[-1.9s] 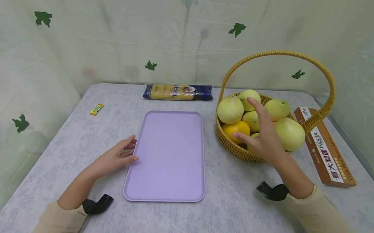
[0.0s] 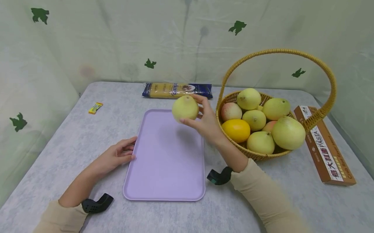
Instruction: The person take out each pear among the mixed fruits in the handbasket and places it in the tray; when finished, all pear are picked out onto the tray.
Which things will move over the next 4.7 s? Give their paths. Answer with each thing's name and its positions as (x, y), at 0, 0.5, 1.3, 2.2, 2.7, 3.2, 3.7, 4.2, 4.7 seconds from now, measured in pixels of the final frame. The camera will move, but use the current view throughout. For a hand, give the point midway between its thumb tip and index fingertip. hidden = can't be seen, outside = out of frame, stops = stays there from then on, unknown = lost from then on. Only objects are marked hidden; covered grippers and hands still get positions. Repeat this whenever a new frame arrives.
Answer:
pale yellow-green pear: (185, 109) (168, 117) (164, 116) stops
pale yellow-green pear: (289, 133) (289, 133) (289, 133) (289, 133) (289, 133) (289, 133) (287, 132) (278, 129) (226, 137)
right hand: (181, 107) (162, 113) (164, 111) (268, 116) (275, 116) (278, 123) (278, 126) (271, 126) (221, 137)

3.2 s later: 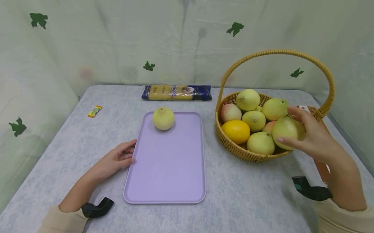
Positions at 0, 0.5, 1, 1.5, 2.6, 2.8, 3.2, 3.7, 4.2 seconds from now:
pale yellow-green pear: (288, 133) (287, 133) (277, 130) (225, 139) (186, 118) stops
right hand: (278, 123) (278, 126) (270, 126) (220, 138) (180, 116) (180, 115) (184, 110) (223, 102) (235, 91)

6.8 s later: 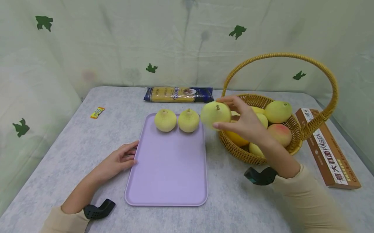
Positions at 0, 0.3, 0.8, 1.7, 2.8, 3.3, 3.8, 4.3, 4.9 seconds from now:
pale yellow-green pear: (216, 116) (182, 127) (164, 143) stops
right hand: (210, 113) (176, 123) (157, 138) (167, 129) (271, 101) (275, 103) (274, 103) (273, 106) (271, 102)

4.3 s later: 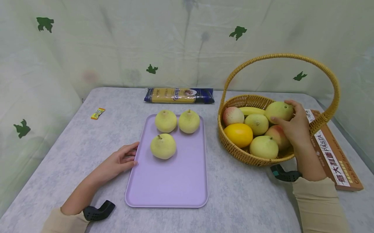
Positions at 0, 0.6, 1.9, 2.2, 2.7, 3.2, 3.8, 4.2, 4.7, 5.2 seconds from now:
pale yellow-green pear: (279, 113) (276, 109) (193, 146) (190, 145) stops
right hand: (274, 107) (272, 103) (186, 143) (183, 142) (195, 137) (238, 120) (250, 117) stops

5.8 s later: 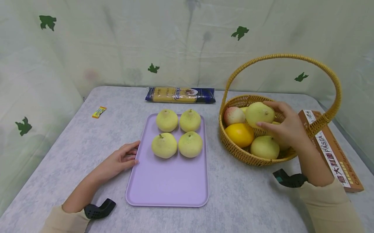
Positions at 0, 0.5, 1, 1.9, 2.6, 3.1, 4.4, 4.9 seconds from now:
pale yellow-green pear: (259, 115) (227, 141) (178, 176) (160, 182) stops
right hand: (255, 113) (222, 137) (171, 172) (151, 178) (213, 144) (257, 134) (256, 143) (259, 142)

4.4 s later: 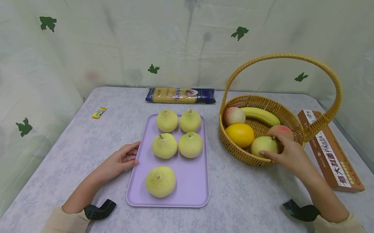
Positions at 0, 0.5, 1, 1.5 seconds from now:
pale yellow-green pear: (265, 148) (266, 145) (264, 142) (216, 166)
right hand: (257, 143) (259, 142) (260, 141) (209, 167)

